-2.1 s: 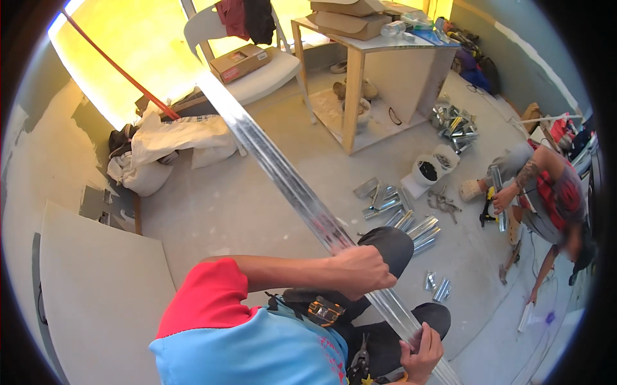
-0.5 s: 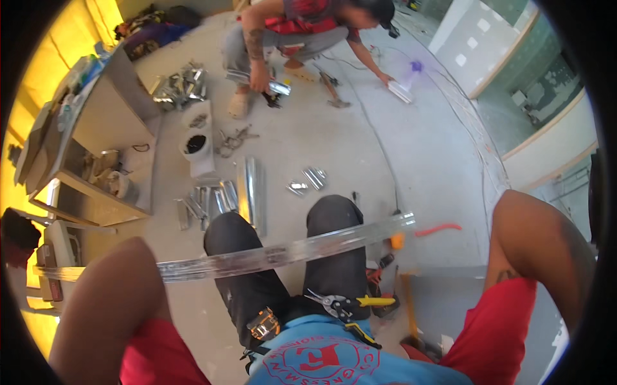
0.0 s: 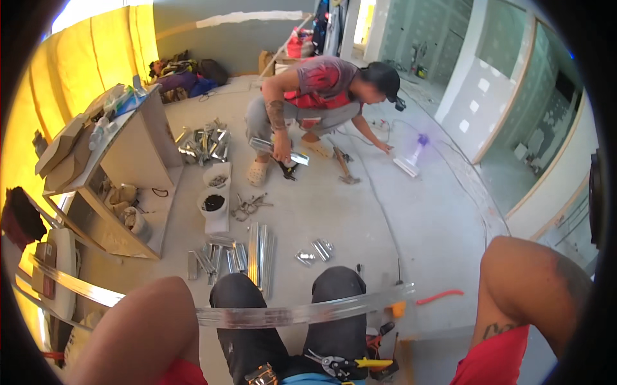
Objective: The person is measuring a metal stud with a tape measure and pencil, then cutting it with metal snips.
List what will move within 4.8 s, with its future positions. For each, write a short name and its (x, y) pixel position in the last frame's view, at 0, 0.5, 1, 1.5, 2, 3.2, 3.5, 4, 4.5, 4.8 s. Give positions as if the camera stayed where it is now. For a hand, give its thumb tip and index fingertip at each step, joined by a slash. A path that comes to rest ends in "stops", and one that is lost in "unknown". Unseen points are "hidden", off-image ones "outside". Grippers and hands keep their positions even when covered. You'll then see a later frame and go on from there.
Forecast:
orange and black tape measure: (260, 376) hidden hidden hidden hidden (327, 355) (326, 354) (330, 365) (312, 377) (278, 368)

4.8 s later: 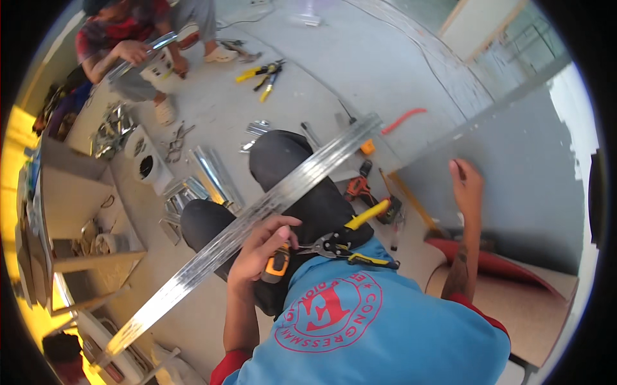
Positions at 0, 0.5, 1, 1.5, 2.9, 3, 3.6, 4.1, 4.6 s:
long silver metal stud: (236, 234) (257, 219) (210, 259) (173, 314) (181, 274) (184, 269) (205, 227) stops
orange and black tape measure: (276, 264) (261, 274) hidden hidden (309, 200) (309, 205) (297, 233) (238, 246) (199, 260)
yellow pencil: (385, 180) hidden hidden hidden (329, 170) (330, 193) (309, 209) (354, 128) (326, 143)
left hand: (287, 225)/(299, 221) (266, 239)/(245, 210) (201, 279)/(192, 267) (185, 314)/(175, 302) (267, 230)/(244, 210) (264, 228)/(242, 206) (319, 249)/(293, 206) (252, 253)/(241, 229) (209, 271)/(213, 240)
right hand: (451, 162)/(452, 162) (371, 181)/(371, 185) (379, 185)/(379, 187) (378, 179)/(381, 184) (322, 237)/(305, 161) (316, 238)/(302, 160) (305, 228)/(298, 209) (334, 155)/(334, 149) (316, 153)/(319, 157)

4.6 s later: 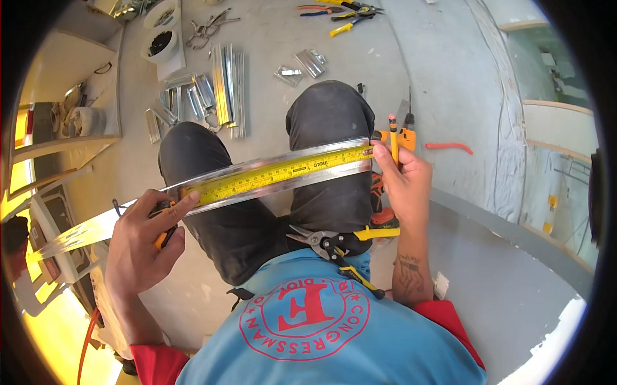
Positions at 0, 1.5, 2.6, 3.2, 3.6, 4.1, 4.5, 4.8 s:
long silver metal stud: (178, 195) (166, 201) (172, 199) (141, 210) (137, 211) (143, 206) stops
orange and black tape measure: (164, 219) (177, 206) (181, 200) stops
yellow pencil: (394, 142) (397, 154) (479, 178) (336, 174) (343, 176) (336, 180) stops
left hand: (173, 232)/(192, 194) (188, 225)/(206, 185) (195, 223)/(204, 187) (200, 219)/(206, 185) stops
right hand: (376, 145)/(372, 147) (378, 168)/(374, 147) (481, 172)/(458, 151) (305, 163)/(299, 152) (310, 162)/(304, 155) (306, 165)/(298, 156) stops

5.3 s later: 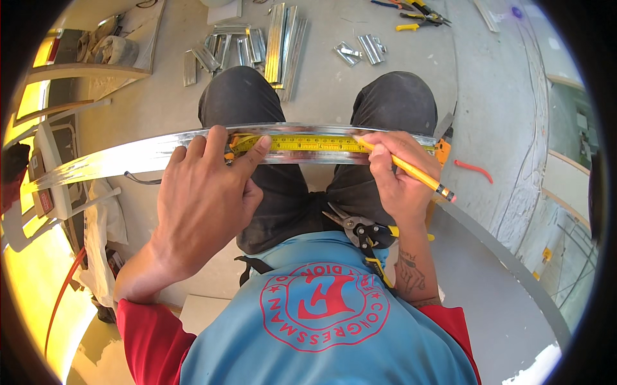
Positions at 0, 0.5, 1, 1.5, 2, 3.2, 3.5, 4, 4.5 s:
long silver metal stud: (182, 144) (181, 145) (175, 151) (183, 146) (176, 148) (125, 161) (134, 153) (200, 153) (189, 154)
orange and black tape measure: (230, 150) (230, 150) (237, 147) (234, 146) (232, 147) (173, 158) (184, 149) (165, 166) (167, 168)
yellow pencil: (405, 167) (417, 157) (434, 160) (407, 160) (405, 157) (331, 151) (348, 143) (452, 196) (451, 189)
right hand: (376, 144)/(371, 134) (391, 139)/(382, 129) (423, 140)/(407, 109) (394, 140)/(379, 119) (389, 135)/(375, 117) (296, 131)/(291, 121) (326, 124)/(313, 107) (443, 161)/(446, 152) (439, 150)/(437, 147)

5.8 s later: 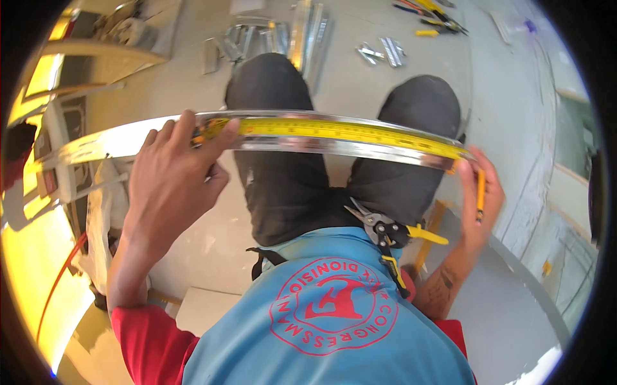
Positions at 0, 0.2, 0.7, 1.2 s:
long silver metal stud: (212, 132) (157, 132) stops
orange and black tape measure: (201, 138) (212, 132) (224, 130) (230, 128)
yellow pencil: (480, 193) (525, 211) (351, 136) (350, 147)
left hand: (205, 159)/(232, 120) (219, 159)/(235, 121) (221, 157)/(243, 122) (216, 160)/(238, 125)
right hand: (470, 161)/(475, 149) (525, 185)/(523, 155) (319, 120)/(313, 107) (319, 129)/(310, 118)

